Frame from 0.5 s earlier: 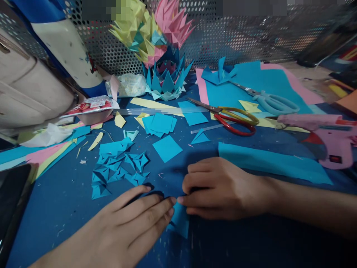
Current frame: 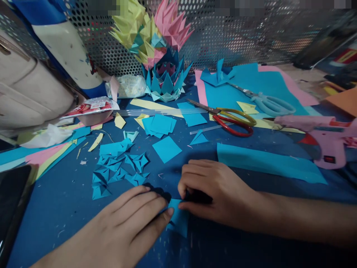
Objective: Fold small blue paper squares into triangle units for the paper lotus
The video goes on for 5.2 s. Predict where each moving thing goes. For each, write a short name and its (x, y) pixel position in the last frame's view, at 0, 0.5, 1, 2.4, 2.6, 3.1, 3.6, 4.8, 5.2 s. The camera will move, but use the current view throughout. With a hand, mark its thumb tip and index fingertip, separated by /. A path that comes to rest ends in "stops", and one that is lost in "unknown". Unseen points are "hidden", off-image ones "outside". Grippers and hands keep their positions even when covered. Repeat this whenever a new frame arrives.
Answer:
small folded blue paper: (178, 217) (178, 219) (177, 218) (180, 223) (180, 224) (181, 229) (180, 230) (176, 223) (176, 224)
left hand: (157, 233)/(172, 215) (158, 237)/(174, 217) (155, 238)/(176, 218) outside/(179, 235) outside/(179, 233) outside/(176, 238) outside/(183, 239) outside/(184, 234) outside/(183, 234)
right hand: (178, 200)/(185, 196) (181, 201)/(185, 203) (181, 218)/(185, 210) (186, 213)/(180, 208) (185, 205)/(179, 207) (187, 205)/(175, 217) (190, 229)/(185, 225) (177, 219)/(178, 209) (178, 218)/(179, 211)

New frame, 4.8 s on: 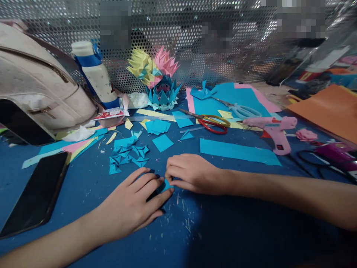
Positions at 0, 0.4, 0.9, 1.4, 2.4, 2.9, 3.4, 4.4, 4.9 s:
small folded blue paper: (167, 185) (167, 186) (168, 186) (167, 188) (173, 193) (173, 191) (174, 192) (169, 178) (166, 184)
left hand: (165, 209)/(172, 190) (164, 210)/(172, 191) (162, 208)/(174, 193) (160, 205)/(170, 193) (162, 216)/(169, 195) (162, 215)/(170, 194) (160, 212)/(171, 196) (165, 179)/(165, 169) (160, 175)/(160, 164)
right hand: (168, 184)/(170, 180) (169, 183)/(170, 181) (182, 195)/(171, 192) (174, 182)/(169, 181) (172, 187)/(176, 185) (179, 186)/(180, 185) (177, 182)/(178, 182) (174, 174)/(175, 174) (171, 183)/(171, 180)

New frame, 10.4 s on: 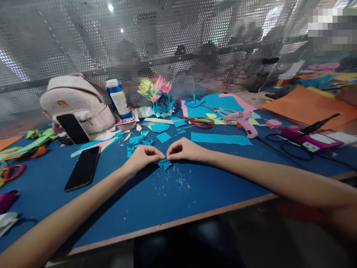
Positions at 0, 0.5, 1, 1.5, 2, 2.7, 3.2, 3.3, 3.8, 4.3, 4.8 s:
small folded blue paper: (165, 164) (166, 164) (167, 163) (166, 161) (167, 159) (168, 161) (167, 161) (168, 160) (168, 157) stops
left hand: (164, 156)/(163, 153) (163, 154)/(163, 151) (164, 156)/(164, 154) (164, 155)/(164, 151) (164, 155)/(164, 153) (164, 158)/(162, 156) (162, 159)/(164, 158) (162, 158)/(165, 159) (164, 157)/(167, 159) (162, 170)/(168, 163) (162, 168)/(170, 167)
right hand: (167, 159)/(167, 159) (166, 159)/(166, 159) (166, 158)/(166, 158) (165, 157)/(168, 157) (167, 155)/(169, 155) (171, 157)/(171, 157) (171, 156)/(172, 158) (171, 156)/(171, 158) (173, 154)/(170, 158) (174, 158)/(175, 160) (175, 151)/(173, 153)

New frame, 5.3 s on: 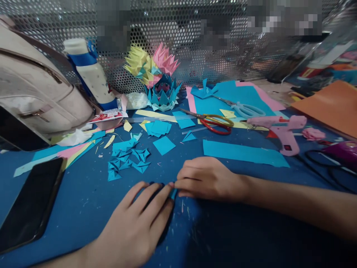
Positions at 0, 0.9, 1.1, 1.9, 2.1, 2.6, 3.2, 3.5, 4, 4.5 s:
small folded blue paper: (173, 192) (174, 186) stops
left hand: (167, 216)/(175, 200) (166, 218)/(177, 203) (166, 219)/(178, 204) (165, 212)/(176, 193) (163, 208)/(176, 191) (167, 207)/(177, 192) (165, 204)/(176, 195) (161, 204)/(176, 193) (165, 212)/(177, 199) (169, 220)/(177, 204)
right hand: (181, 195)/(175, 185) (176, 185)/(173, 179) (176, 186)/(168, 180) (174, 182)/(175, 181) (174, 181)/(177, 181) (179, 183)/(176, 182) (184, 182)/(178, 182) (183, 181)/(178, 182) (186, 182)/(179, 183) (181, 186)/(175, 184)

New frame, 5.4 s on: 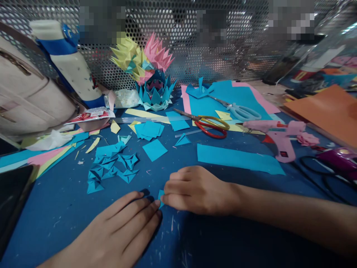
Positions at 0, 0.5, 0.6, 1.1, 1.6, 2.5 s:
left hand: (148, 238)/(161, 219) (154, 238)/(164, 216) (154, 239)/(165, 215) (150, 237)/(165, 212) stops
right hand: (167, 199)/(168, 199) (170, 208)/(170, 200) (171, 207)/(167, 199) (174, 203)/(169, 194) (173, 209)/(165, 196) (175, 198)/(173, 195)

